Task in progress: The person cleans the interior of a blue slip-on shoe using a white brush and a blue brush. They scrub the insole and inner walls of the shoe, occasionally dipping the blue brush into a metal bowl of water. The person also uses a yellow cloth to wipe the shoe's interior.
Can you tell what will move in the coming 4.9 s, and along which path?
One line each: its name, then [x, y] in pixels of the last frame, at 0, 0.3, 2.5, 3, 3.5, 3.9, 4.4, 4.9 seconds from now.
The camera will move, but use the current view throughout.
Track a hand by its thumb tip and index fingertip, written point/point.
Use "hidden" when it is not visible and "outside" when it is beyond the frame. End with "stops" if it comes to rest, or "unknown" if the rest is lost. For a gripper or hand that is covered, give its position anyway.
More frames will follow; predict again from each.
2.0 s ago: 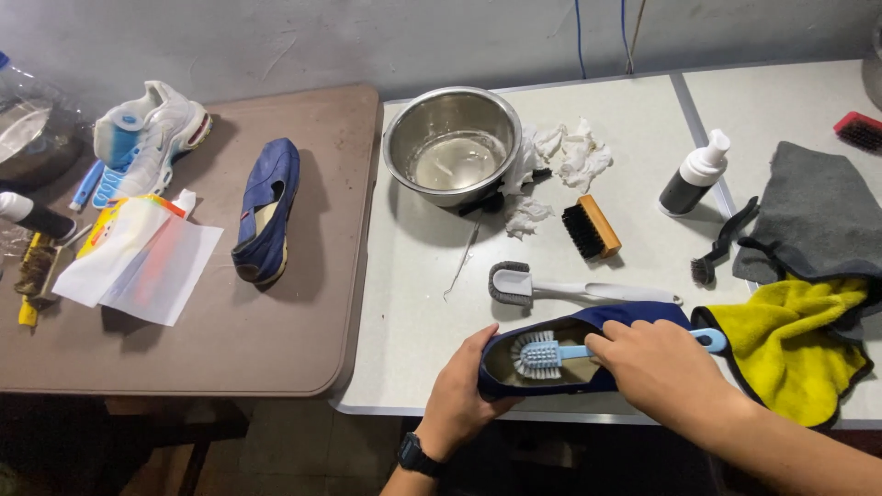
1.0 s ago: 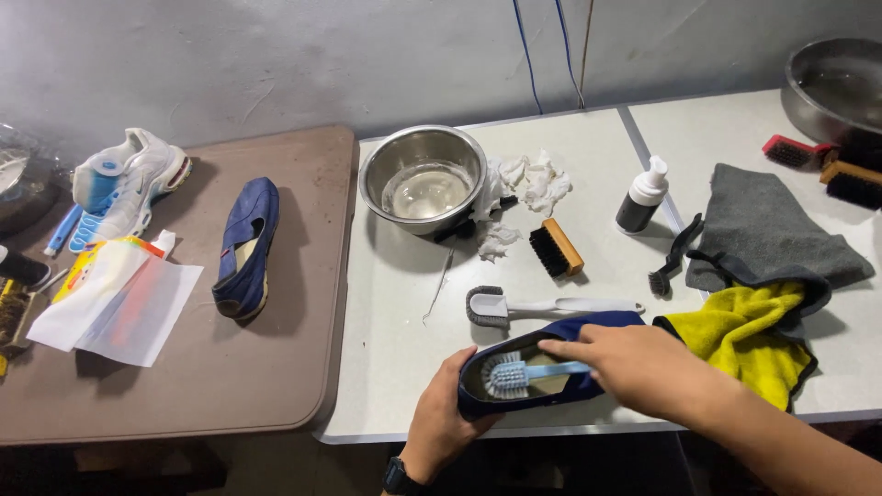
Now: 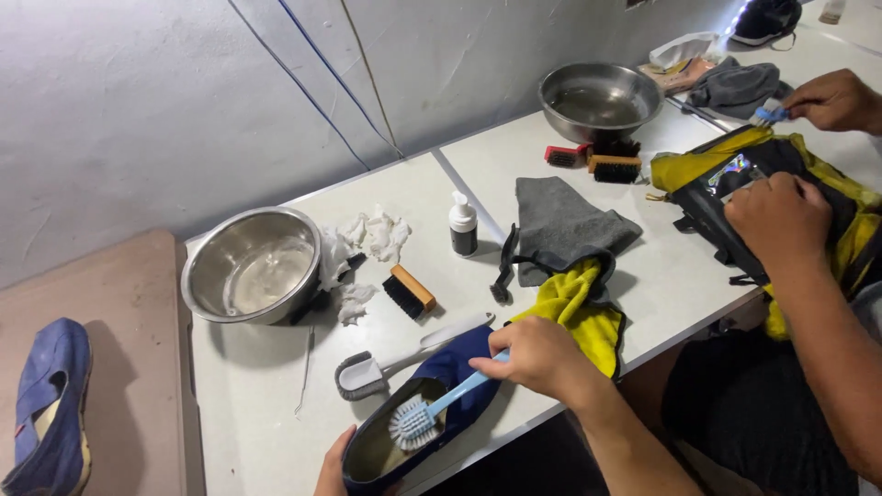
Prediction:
navy blue slip-on shoe: [425, 409] [416, 412] hidden hidden [488, 393] [513, 395] [455, 403] [443, 390]
light blue scrub brush: [449, 395] [432, 409] [459, 415] stops
right hand: [473, 362]/[518, 365] [450, 380]/[493, 388] [610, 276]/[591, 288] [608, 289]/[592, 306] [669, 275]/[656, 288] [665, 242]/[658, 261] [606, 253]/[600, 267] [605, 280]/[597, 294]

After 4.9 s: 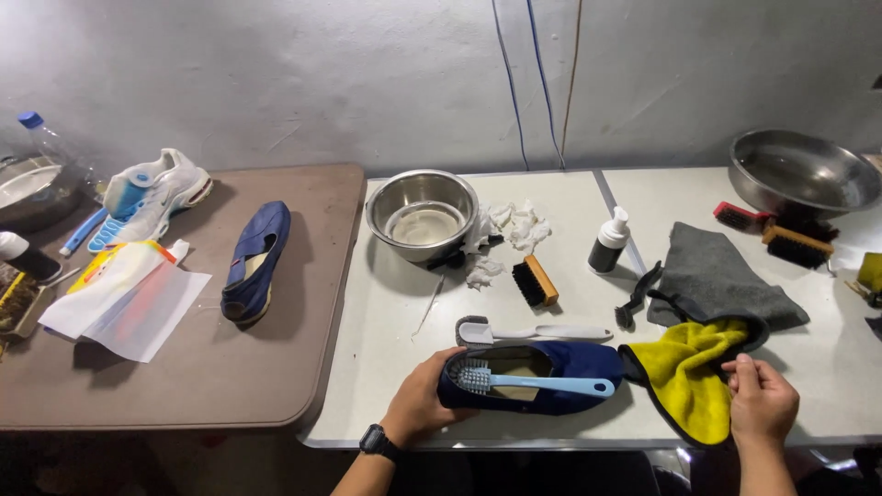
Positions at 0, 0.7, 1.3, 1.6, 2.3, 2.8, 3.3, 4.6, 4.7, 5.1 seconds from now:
light blue scrub brush: [533, 382] [533, 382] [525, 360] [542, 364] [499, 357] [496, 363] [499, 365] [491, 328] [493, 326] [477, 329]
left hand: [476, 413]/[465, 350] [471, 406]/[469, 341] [473, 401]/[470, 336] [472, 402]/[470, 332] [469, 407]/[465, 327] [469, 405]/[465, 325] [472, 405]/[468, 328] [466, 403]/[470, 339] stops
right hand: [744, 358]/[727, 369] [667, 354]/[668, 340] [550, 380]/[580, 386] [569, 381]/[607, 395] [514, 375]/[539, 390] [510, 381]/[542, 383] [523, 383]/[555, 399] [514, 345]/[536, 345] [526, 335]/[543, 343] [499, 334]/[524, 340]

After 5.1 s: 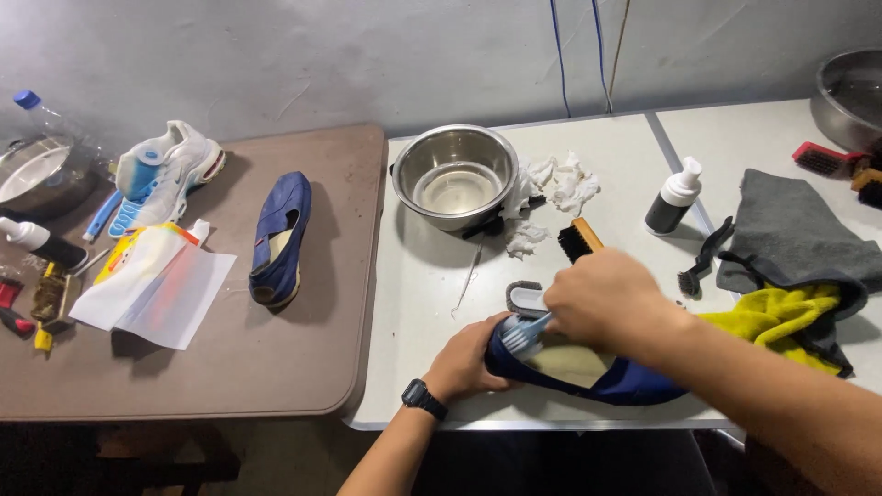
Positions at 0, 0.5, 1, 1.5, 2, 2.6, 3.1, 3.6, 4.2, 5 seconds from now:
light blue scrub brush: [543, 322] [515, 339] [525, 335] [524, 333] [538, 324] [568, 329] [575, 329] [606, 323] [565, 358] [606, 360]
right hand: [554, 315]/[585, 321] [532, 317]/[559, 330] [548, 317]/[569, 333] [548, 313]/[562, 318] [550, 313]/[566, 315] [579, 311]/[607, 329] [586, 308]/[625, 321] [607, 336]/[655, 319] [590, 369]/[564, 351] [626, 371]/[615, 362]

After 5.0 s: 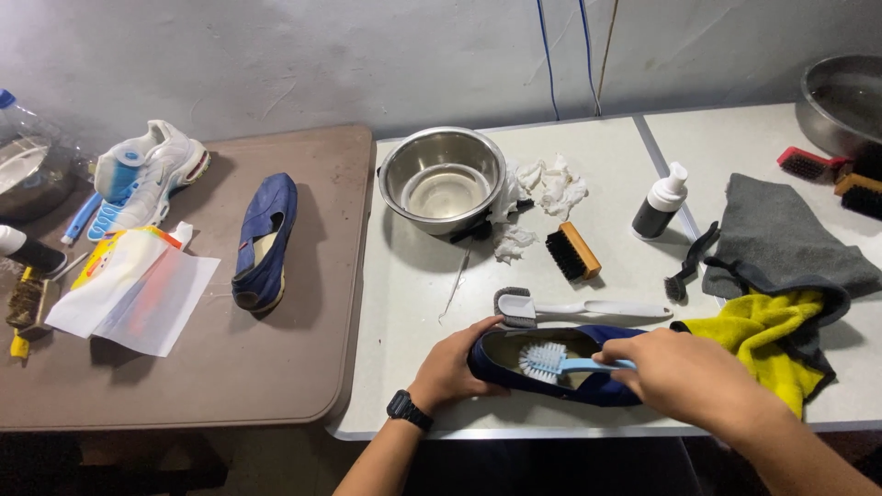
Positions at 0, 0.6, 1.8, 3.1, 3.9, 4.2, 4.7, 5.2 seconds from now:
light blue scrub brush: [590, 365] [578, 365] [554, 361] [540, 359] [553, 374] [596, 363] [549, 365] [541, 358]
right hand: [610, 377]/[599, 367] [597, 374]/[586, 365] [574, 369]/[563, 360] [549, 367]/[559, 368] [584, 398]/[561, 372] [618, 380]/[601, 359] [563, 368]/[552, 366] [550, 365]/[544, 367]

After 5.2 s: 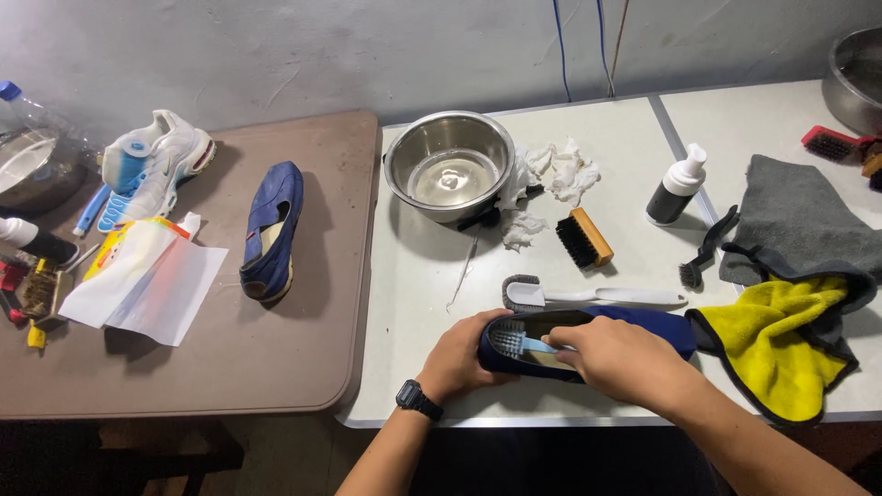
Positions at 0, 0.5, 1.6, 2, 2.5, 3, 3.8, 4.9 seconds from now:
light blue scrub brush: [551, 349] [593, 349] [554, 361] [556, 352] [609, 349] [584, 357] [585, 342] [588, 355]
right hand: [561, 356]/[555, 357] [603, 355]/[594, 347] [575, 373]/[545, 356] [573, 356]/[550, 344] [617, 356]/[597, 345] [602, 370]/[579, 355] [589, 349]/[578, 341] [608, 372]/[578, 352]

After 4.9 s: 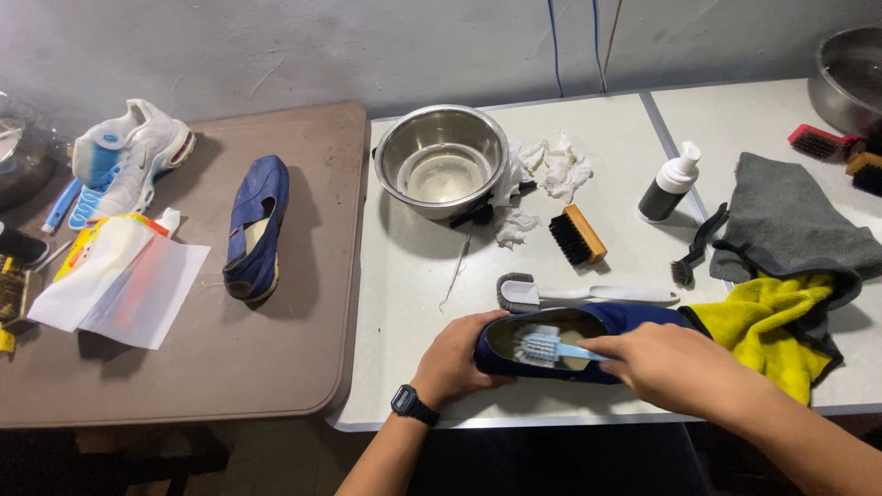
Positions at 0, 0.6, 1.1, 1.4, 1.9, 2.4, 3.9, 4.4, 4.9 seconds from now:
light blue scrub brush: [582, 353] [576, 349] [604, 349] [541, 353] [551, 346] [608, 347] [546, 360] [548, 358] [555, 352]
left hand: [513, 383]/[506, 315] [513, 385]/[504, 304] stops
right hand: [602, 370]/[571, 350] [587, 354]/[570, 345] [616, 353]/[608, 347] [552, 359]/[539, 350] [563, 352]/[556, 353] [617, 355]/[603, 349] [553, 366]/[541, 358] [560, 367]/[545, 355] [573, 363]/[559, 349]

